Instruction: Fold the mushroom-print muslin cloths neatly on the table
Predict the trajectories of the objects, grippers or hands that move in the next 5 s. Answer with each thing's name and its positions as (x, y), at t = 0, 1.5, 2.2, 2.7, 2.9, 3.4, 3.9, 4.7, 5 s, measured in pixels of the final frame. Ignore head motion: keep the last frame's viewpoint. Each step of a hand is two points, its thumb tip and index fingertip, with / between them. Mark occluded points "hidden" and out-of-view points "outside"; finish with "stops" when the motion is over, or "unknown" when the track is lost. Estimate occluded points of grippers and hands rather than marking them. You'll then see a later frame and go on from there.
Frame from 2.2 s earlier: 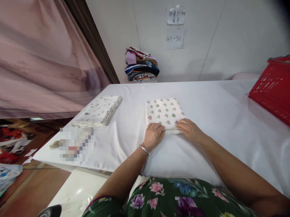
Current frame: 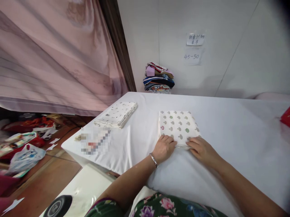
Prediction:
folded mushroom-print muslin cloth: (178, 128) (177, 128) (182, 129) (183, 127) (184, 126) (182, 129) (185, 128) (187, 124) (187, 124)
left hand: (175, 147)/(177, 145) (161, 141)/(158, 143) (167, 136)/(163, 136) (175, 141)/(170, 142) (174, 140)/(170, 143) (161, 119)/(159, 112) (159, 120)/(162, 118) (161, 122)/(162, 117) (162, 124)/(164, 116)
right hand: (192, 147)/(186, 146) (190, 149)/(183, 146) (194, 125)/(196, 117) (180, 127)/(178, 119) (175, 135)/(172, 126) (196, 134)/(195, 127) (202, 124)/(205, 117) (182, 144)/(179, 132) (182, 141)/(177, 131)

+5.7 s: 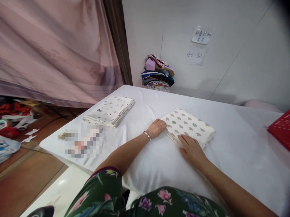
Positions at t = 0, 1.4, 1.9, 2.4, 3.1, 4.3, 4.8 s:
folded mushroom-print muslin cloth: (187, 128) (183, 131) (179, 130) (179, 131) (176, 123) stops
left hand: (164, 127)/(166, 127) (164, 126)/(159, 118) (172, 113)/(165, 105) (166, 124)/(161, 115) (166, 135)/(166, 127) (163, 141)/(165, 138) (155, 124)/(155, 128)

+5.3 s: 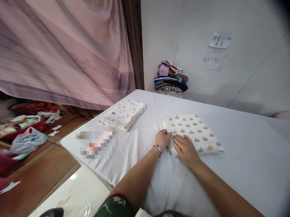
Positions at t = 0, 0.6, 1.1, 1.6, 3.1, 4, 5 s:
left hand: (170, 134)/(169, 138) (168, 128)/(168, 131) (168, 126)/(166, 123) (168, 124)/(167, 127) (166, 119)/(163, 119) (173, 121)/(173, 116) (175, 125)/(174, 119)
right hand: (175, 145)/(170, 139) (172, 150)/(167, 141) (172, 150)/(168, 141) (172, 150)/(168, 141) (172, 151)/(168, 141) (171, 153)/(167, 142) (213, 140)/(213, 135)

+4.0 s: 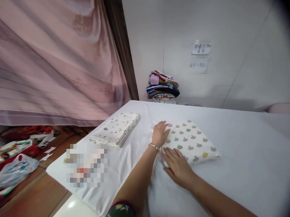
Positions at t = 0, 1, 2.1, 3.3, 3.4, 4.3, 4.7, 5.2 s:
folded mushroom-print muslin cloth: (188, 141) (184, 142) (202, 144) (205, 156) (206, 157) (203, 151) (204, 154) (207, 155)
left hand: (166, 130)/(166, 125) (169, 133)/(168, 127) (186, 138)/(185, 130) (202, 186)/(195, 166) (204, 191)/(197, 171) (207, 196)/(202, 186) (186, 168)/(191, 164) (179, 158)/(182, 154)
right hand: (166, 166)/(161, 154) (208, 146)/(208, 140) (191, 162)/(191, 149) (229, 187)/(220, 174) (222, 179)/(214, 169) (177, 133)/(176, 129) (184, 139)/(180, 136) (184, 146)/(183, 147)

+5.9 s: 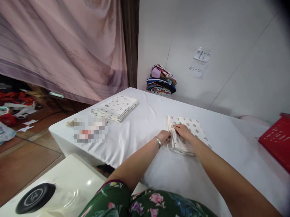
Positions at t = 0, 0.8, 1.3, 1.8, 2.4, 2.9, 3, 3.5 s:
left hand: (171, 136)/(170, 136) (177, 142)/(179, 138) (172, 139)/(169, 134) (176, 145)/(175, 142) (183, 152)/(181, 150) (180, 153)/(181, 154) (180, 154)/(180, 155) (180, 153)/(178, 154)
right hand: (174, 127)/(172, 128) (174, 135)/(174, 133) (177, 129)/(175, 122) (176, 131)/(173, 121) (175, 132)/(171, 124) (173, 133)/(170, 124) (172, 133)/(170, 123) (177, 140)/(176, 131)

